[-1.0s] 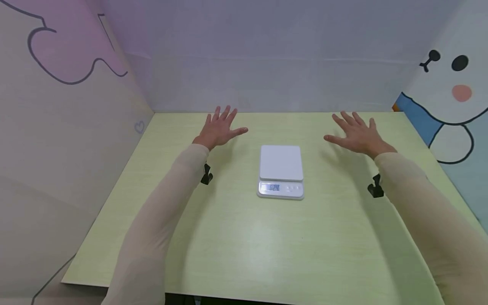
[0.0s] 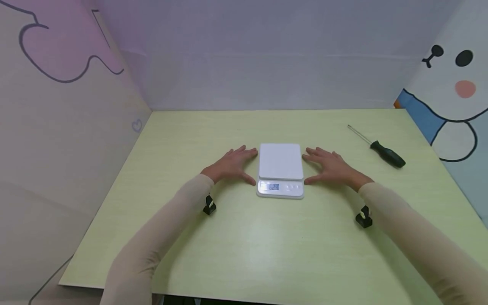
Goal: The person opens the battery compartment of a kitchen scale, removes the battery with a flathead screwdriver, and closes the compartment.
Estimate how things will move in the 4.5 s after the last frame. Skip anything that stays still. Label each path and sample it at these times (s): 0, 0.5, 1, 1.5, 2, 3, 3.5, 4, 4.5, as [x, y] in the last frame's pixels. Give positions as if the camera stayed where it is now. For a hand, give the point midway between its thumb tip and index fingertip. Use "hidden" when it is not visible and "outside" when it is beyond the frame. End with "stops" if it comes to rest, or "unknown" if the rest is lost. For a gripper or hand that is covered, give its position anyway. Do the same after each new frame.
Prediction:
white digital kitchen scale: [281, 170] [281, 170] [281, 169] [281, 168] [282, 163] [284, 153] [285, 147] stops

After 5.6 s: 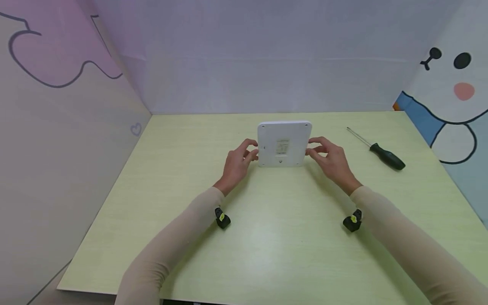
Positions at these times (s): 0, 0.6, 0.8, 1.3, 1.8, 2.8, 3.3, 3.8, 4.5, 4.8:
white digital kitchen scale: hidden [284, 146] [284, 146] [284, 155] [285, 163] [285, 162] [285, 163] [283, 164] stops

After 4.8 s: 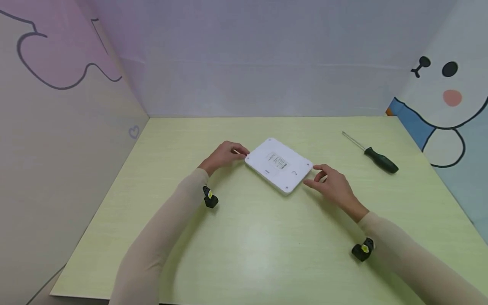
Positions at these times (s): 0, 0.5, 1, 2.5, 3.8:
small white battery cover: [269, 171] [269, 171] [269, 171] [269, 171] [280, 169]
left hand: [246, 155] [245, 159] [247, 162] [256, 161] [261, 167]
right hand: [308, 175] [306, 170] [306, 167] [290, 165] [279, 174]

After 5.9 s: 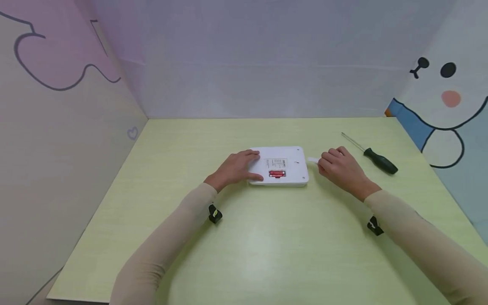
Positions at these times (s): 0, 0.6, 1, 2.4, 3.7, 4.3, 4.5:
small white battery cover: [314, 161] [329, 164] stops
screwdriver with dark green handle: [371, 154] [371, 154] [371, 154] [372, 152] [317, 157] [306, 154] [303, 152]
right hand: [320, 164] [332, 168] [335, 167] [372, 155] [322, 157] [311, 154] [309, 152]

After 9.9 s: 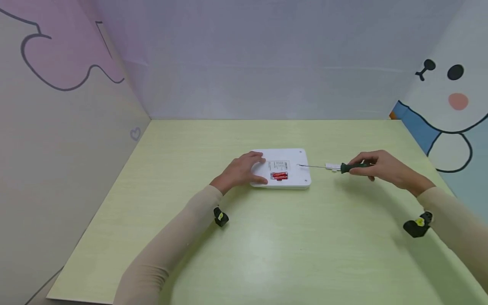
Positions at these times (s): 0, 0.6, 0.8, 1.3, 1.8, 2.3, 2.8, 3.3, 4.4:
screwdriver with dark green handle: [342, 168] [378, 157] [380, 160] [378, 164] stops
right hand: [348, 169] [381, 161] [383, 163] [382, 166] [373, 155] [321, 156] [295, 168] [286, 173] [286, 174]

